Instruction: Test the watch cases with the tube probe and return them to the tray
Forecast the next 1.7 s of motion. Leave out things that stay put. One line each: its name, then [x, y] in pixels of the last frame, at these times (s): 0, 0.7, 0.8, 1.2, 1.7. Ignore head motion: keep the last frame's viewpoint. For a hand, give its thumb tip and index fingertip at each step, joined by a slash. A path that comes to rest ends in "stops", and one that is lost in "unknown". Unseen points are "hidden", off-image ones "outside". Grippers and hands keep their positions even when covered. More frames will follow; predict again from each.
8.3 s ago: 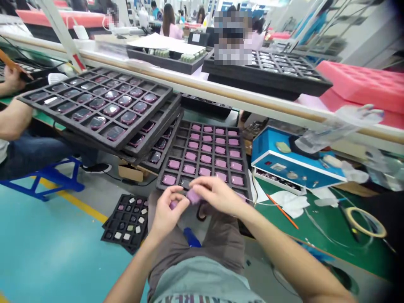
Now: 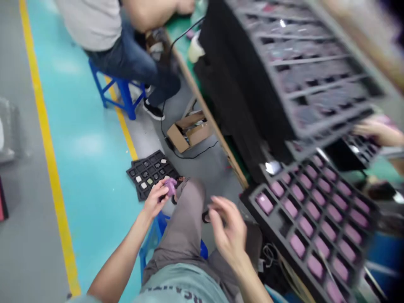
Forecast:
purple watch case: [169, 187] [316, 282] [307, 261] [305, 221] [321, 215]
purple watch case: hidden outside outside [326, 212] hidden
left hand: [172, 186]/[170, 180] outside/[292, 244] [343, 283]/[284, 232] [322, 229]/[288, 207] [339, 220]/[304, 201]

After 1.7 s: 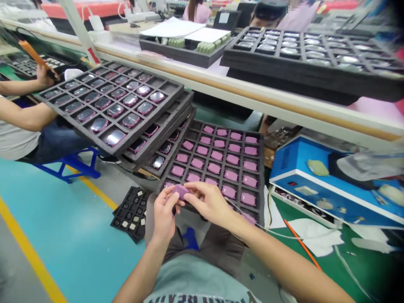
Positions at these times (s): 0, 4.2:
purple watch case: [181, 192] [186, 180]
left hand: [180, 192]/[176, 187] [196, 181]/[198, 176]
right hand: [188, 192]/[184, 186] outside

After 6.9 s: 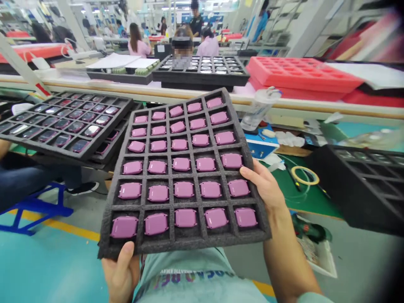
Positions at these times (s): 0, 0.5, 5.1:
black foam tray of purple case backs: [181, 168] [298, 150] hidden
black foam tray of glass-fronted watch cases: [66, 122] hidden [74, 128]
left hand: [136, 234]/[117, 216] [233, 162]/[223, 147] [34, 135]/[28, 136]
right hand: [239, 167]/[235, 157] outside [114, 103]/[117, 102]

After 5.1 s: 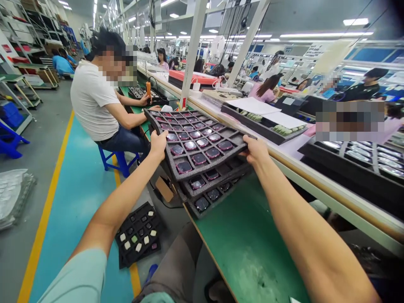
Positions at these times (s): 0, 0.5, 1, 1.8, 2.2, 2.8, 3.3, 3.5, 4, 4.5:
black foam tray of glass-fronted watch cases: [196, 139] [215, 161] [282, 239] [304, 284] [274, 248] [291, 241] stops
purple watch case: [215, 137] [215, 137] [215, 137] [215, 137] [215, 137] [215, 137] [215, 137] [247, 177] [322, 271] [317, 280]

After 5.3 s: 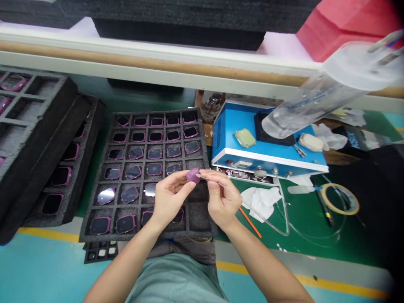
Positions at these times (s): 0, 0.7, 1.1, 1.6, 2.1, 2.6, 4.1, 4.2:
purple watch case: [193, 176] [192, 175] [195, 173] [205, 171] stops
left hand: [198, 183]/[195, 172] [197, 183]/[195, 171] [196, 182]/[193, 170] [196, 177]/[189, 166] stops
right hand: [210, 182]/[204, 179] [210, 182]/[204, 179] [208, 181]/[202, 178] [211, 175]/[203, 173] stops

